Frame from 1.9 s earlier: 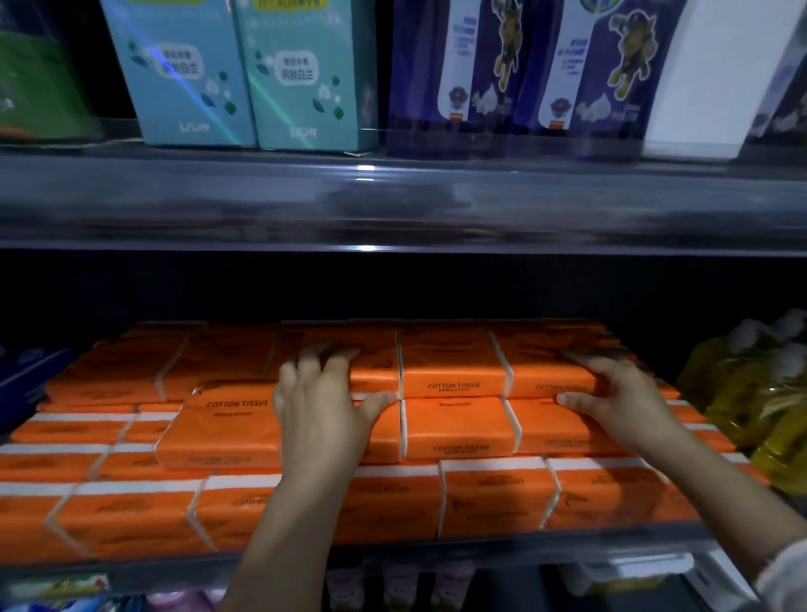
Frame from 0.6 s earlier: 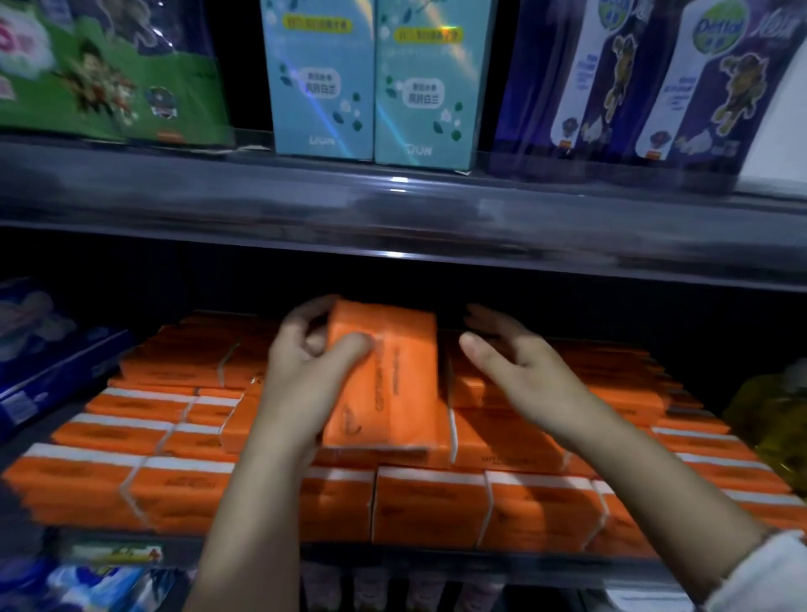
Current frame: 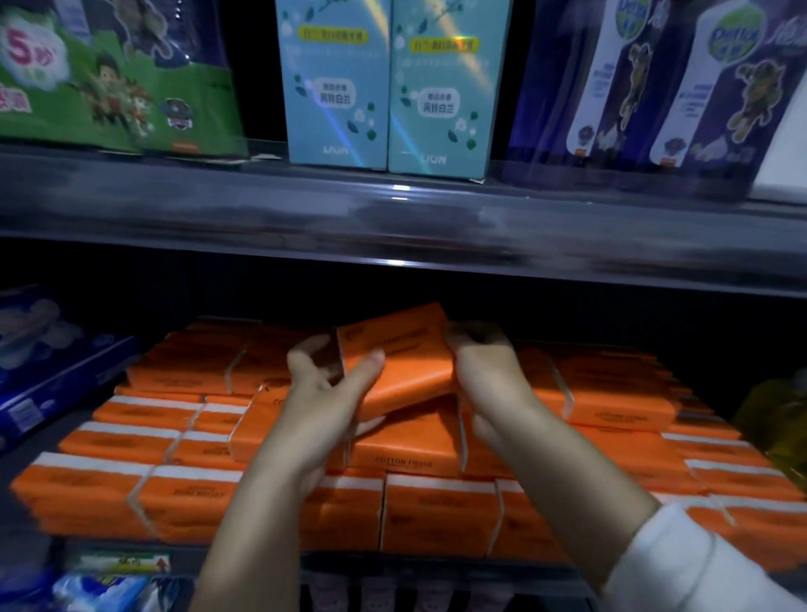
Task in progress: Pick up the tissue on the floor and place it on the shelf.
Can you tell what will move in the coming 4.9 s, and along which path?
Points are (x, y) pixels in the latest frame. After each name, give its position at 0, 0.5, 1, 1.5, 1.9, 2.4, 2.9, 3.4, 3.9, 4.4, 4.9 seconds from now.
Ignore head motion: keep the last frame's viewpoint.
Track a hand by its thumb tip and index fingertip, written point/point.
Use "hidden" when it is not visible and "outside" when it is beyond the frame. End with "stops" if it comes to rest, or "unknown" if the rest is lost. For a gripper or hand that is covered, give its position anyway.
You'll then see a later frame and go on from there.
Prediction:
orange cotton tissue pack: (397, 360) (400, 369) (395, 373) (426, 372) stops
left hand: (374, 342)/(335, 333) (379, 357)/(351, 338) (398, 372)/(351, 366) outside outside outside outside outside outside outside outside
right hand: (441, 322)/(439, 323) (588, 376)/(622, 359) (594, 384)/(621, 376) outside outside outside outside outside outside outside outside

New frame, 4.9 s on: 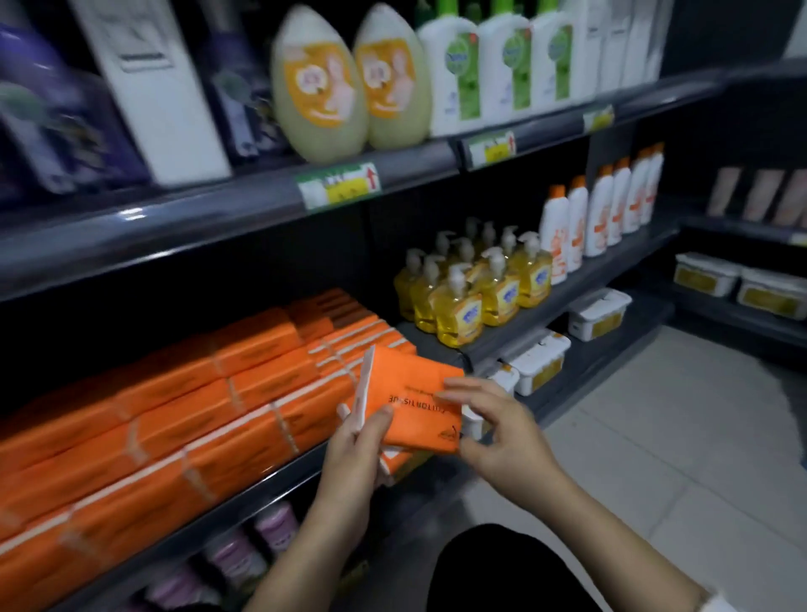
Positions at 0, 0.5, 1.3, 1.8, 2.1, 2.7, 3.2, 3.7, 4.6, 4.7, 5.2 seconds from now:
orange cotton tissue pack: (395, 462) (119, 443) outside outside outside outside outside outside outside outside outside
orange cotton tissue pack: (411, 400) (232, 492) outside outside outside outside outside stops
left hand: (398, 403)/(404, 402) (207, 485)/(204, 455) outside outside outside outside outside outside outside outside outside
right hand: (460, 438)/(429, 399) (224, 465)/(192, 403) outside outside/(16, 375) (9, 448)/(39, 396) (18, 450)/(36, 395) (19, 453)/(36, 395) outside outside outside outside

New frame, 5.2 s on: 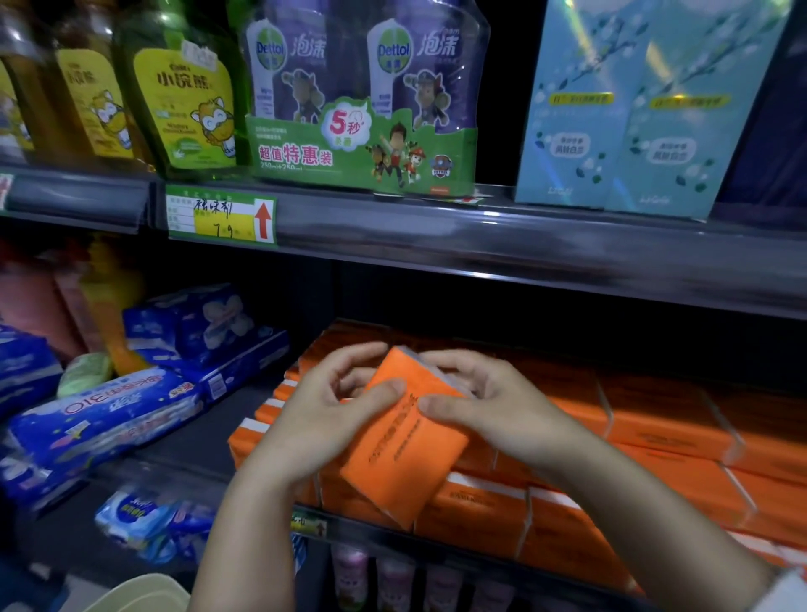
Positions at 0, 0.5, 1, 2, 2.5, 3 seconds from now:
orange cotton tissue pack: (406, 437) (335, 352) (346, 405) stops
left hand: (401, 377)/(394, 344) (304, 338)/(282, 338) (320, 380)/(297, 375) (365, 427)/(319, 370) (525, 467)/(483, 408) (541, 481)/(489, 404)
right hand: (412, 405)/(408, 360) (431, 328)/(442, 307) (468, 408)/(483, 366) (467, 422)/(482, 365) (700, 435)/(732, 402) (779, 482)/outside

